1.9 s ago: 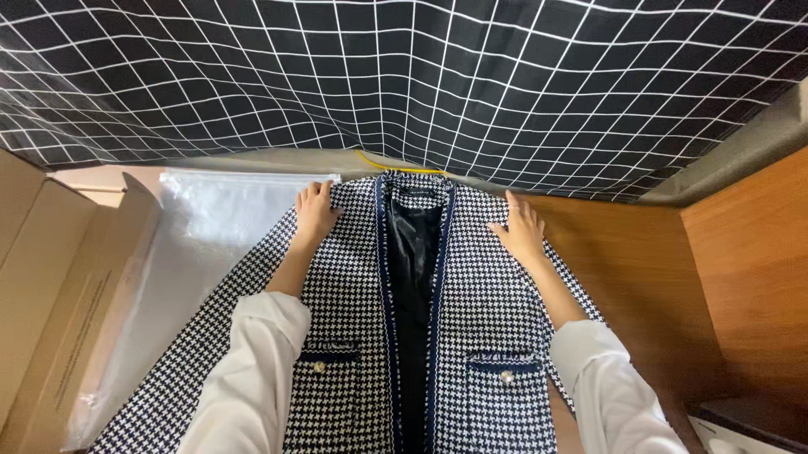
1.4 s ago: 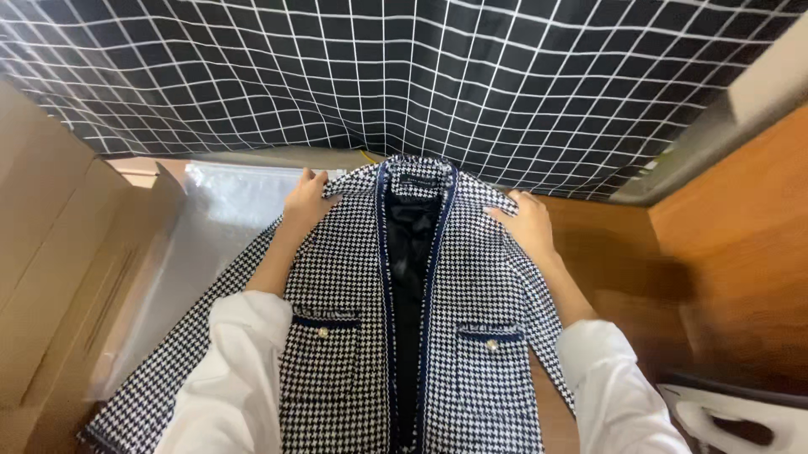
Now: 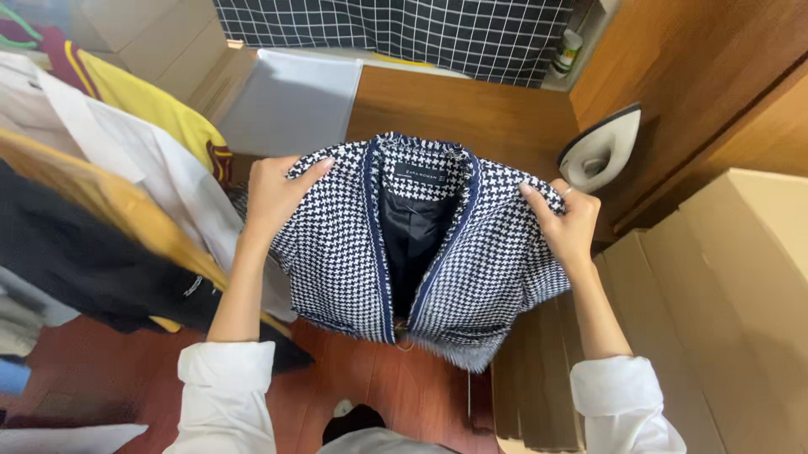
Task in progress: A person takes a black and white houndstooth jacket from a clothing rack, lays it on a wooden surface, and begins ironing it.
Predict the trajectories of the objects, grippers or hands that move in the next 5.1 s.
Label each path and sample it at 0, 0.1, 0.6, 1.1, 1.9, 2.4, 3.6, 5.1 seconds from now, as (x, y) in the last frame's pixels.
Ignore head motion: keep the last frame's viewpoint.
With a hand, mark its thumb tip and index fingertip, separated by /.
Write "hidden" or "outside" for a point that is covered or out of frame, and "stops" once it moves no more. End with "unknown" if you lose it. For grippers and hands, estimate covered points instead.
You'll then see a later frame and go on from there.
black and white houndstooth jacket: (410, 246) (407, 277) (420, 291) (425, 277) (444, 343) (453, 314) (404, 219) (408, 151)
left hand: (327, 160)/(299, 190) (326, 169)/(302, 198) (426, 224)/(422, 233) (448, 240)/(437, 251) (458, 291)/(467, 215) (456, 294)/(451, 222) (312, 151)/(300, 150) (355, 35)/(346, 28)
right hand: (527, 188)/(543, 205) (527, 191)/(542, 210) (425, 234)/(437, 236) (430, 267)/(439, 235) (449, 266)/(447, 258) (434, 262)/(439, 245) (522, 169)/(521, 173) (477, 45)/(482, 42)

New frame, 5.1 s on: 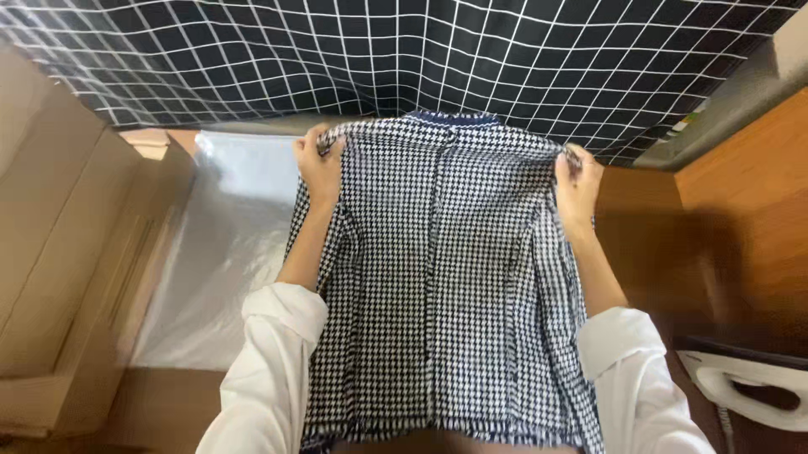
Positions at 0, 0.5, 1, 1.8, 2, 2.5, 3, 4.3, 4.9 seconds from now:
black and white houndstooth jacket: (436, 277) (436, 272) (436, 272) (436, 272) (443, 278) (446, 285) (450, 290) (441, 286) (451, 281)
left hand: (343, 139)/(327, 131) (373, 191)/(370, 179) (395, 259)/(383, 238) (278, 266)/(282, 270) (284, 300)/(289, 292) (331, 307)/(314, 285) (298, 325)/(308, 303) (179, 328)/(181, 314) (287, 311)/(291, 305)
right hand: (557, 156)/(566, 147) (521, 195)/(532, 183) (501, 259)/(521, 232) (488, 272)/(489, 260) (435, 282)/(426, 279) (307, 333)/(330, 321) (338, 295)/(331, 296) (244, 337)/(261, 311) (309, 334)/(307, 319)

